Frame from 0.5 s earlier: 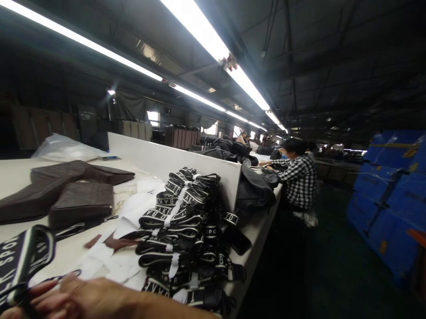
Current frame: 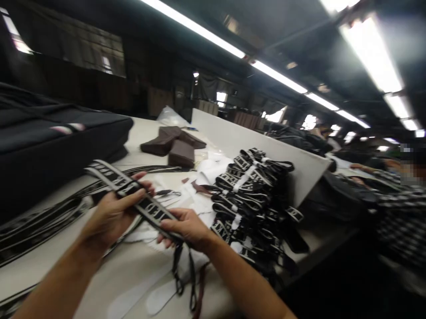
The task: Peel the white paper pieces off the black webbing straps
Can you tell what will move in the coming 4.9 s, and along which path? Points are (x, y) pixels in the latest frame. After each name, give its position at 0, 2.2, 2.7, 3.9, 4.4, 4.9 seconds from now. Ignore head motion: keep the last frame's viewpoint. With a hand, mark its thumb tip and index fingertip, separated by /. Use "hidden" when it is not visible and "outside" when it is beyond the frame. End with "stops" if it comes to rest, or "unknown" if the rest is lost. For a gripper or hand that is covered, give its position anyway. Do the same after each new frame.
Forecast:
folded black lettered webbing strap: (143, 206) (189, 219) (183, 233) (72, 184) (81, 180) (91, 180)
right hand: (158, 228)/(152, 225) (203, 190)/(193, 190) (198, 190)/(199, 192) (134, 210)/(129, 208) (137, 217)/(139, 215) (160, 191)/(169, 189)

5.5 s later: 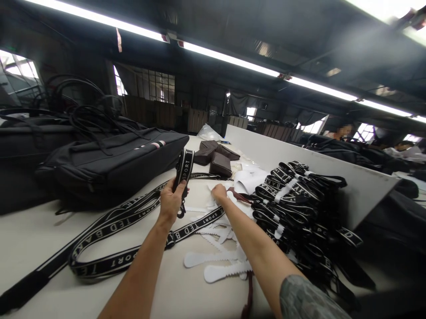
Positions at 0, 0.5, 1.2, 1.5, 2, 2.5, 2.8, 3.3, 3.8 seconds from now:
folded black lettered webbing strap: (183, 177) (199, 187) (216, 196) (215, 193) (211, 194) (208, 192) (215, 198) (218, 209) (217, 219)
white paper strip: (213, 188) (220, 179) (215, 207) (218, 202) (208, 194) (208, 195) (215, 199) (215, 198) (217, 205)
left hand: (187, 180)/(185, 178) (202, 186)/(204, 184) (218, 199)/(216, 191) (220, 196)/(195, 176) (216, 195)/(210, 195) (211, 192)/(207, 197) (217, 197)/(213, 201) (217, 200)/(218, 205) (216, 202)/(215, 210)
right hand: (210, 187)/(214, 187) (216, 180)/(219, 181) (219, 201)/(214, 203) (223, 197)/(215, 199) (219, 200)/(216, 200) (214, 219)/(212, 198) (220, 201)/(215, 201) (219, 201)/(216, 200) (216, 207)/(214, 203)

